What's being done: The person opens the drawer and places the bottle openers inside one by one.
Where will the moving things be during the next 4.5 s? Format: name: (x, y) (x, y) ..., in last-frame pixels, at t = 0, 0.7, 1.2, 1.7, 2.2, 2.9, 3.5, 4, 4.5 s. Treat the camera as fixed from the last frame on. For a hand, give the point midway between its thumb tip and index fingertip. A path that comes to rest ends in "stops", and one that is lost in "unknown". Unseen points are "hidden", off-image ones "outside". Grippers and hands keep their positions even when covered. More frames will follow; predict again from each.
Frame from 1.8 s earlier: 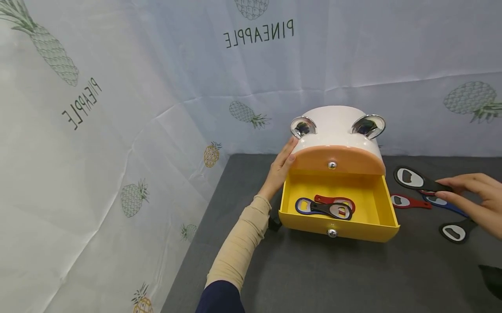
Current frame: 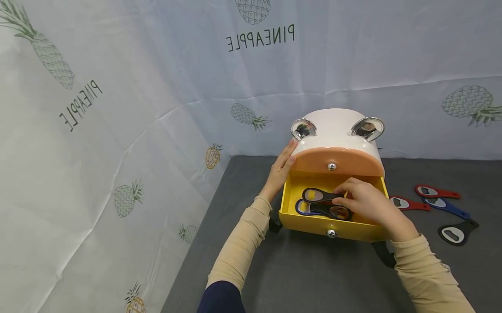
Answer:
black bottle opener: (323, 197) (325, 208) stops
right hand: (336, 201) (335, 211) (337, 212) (336, 208) (340, 201) (364, 191) (406, 183) (426, 196) (439, 210)

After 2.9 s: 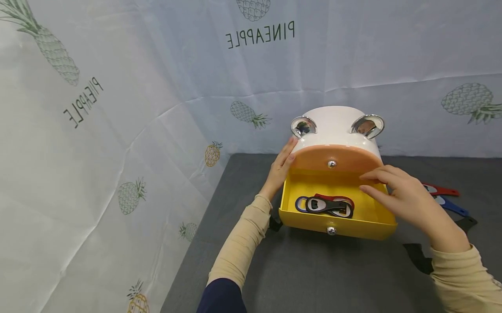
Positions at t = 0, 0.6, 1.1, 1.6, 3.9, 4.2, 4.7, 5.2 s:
black bottle opener: (466, 224) (466, 224) (466, 224) (466, 224) hidden hidden hidden (442, 207)
right hand: (364, 189) (406, 181) (425, 194) (438, 208) unknown

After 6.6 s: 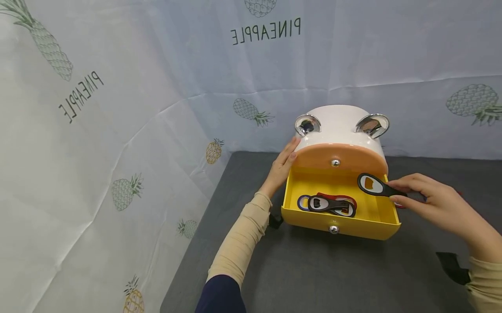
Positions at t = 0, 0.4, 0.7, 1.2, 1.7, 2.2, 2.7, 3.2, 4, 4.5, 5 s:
black bottle opener: (382, 188) (363, 189) (353, 190) (346, 193) (344, 198) (345, 204) stops
right hand: (393, 195) (374, 194) (362, 196) (355, 199) (353, 203) (353, 208) (354, 209) (352, 204) (401, 182) (417, 185) (416, 195)

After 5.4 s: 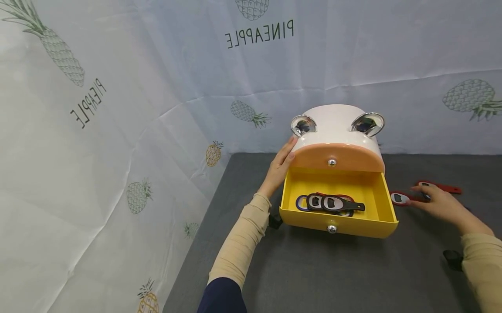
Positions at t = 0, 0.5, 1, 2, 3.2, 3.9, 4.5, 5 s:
red bottle opener: (408, 200) hidden hidden (412, 193) (418, 179) (399, 175) (361, 185) (333, 192)

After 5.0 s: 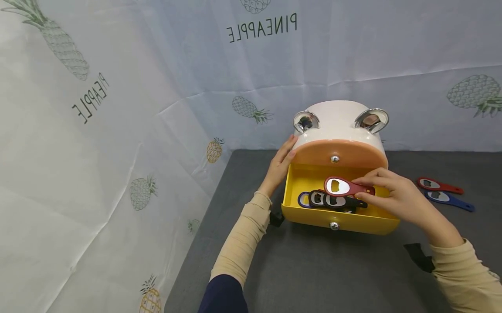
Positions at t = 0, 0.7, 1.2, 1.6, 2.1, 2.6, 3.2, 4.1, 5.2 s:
red bottle opener: (349, 188) (342, 192) (341, 196) (342, 198) stops
right hand: (359, 194) (350, 197) (349, 199) (350, 202) (350, 204) (350, 206) (351, 204) (358, 209) (336, 234)

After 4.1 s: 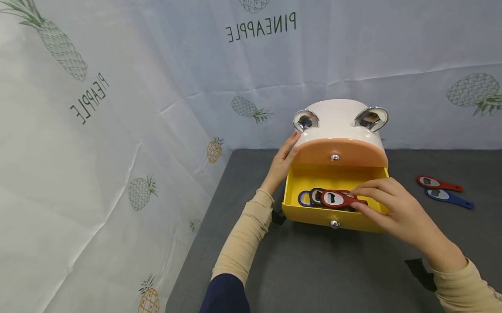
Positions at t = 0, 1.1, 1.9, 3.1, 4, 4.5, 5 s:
yellow drawer: (341, 201) (340, 201) (341, 194) (338, 176) stops
right hand: (358, 206) (336, 232) (338, 219) (335, 182) (334, 192) (331, 197) (332, 197)

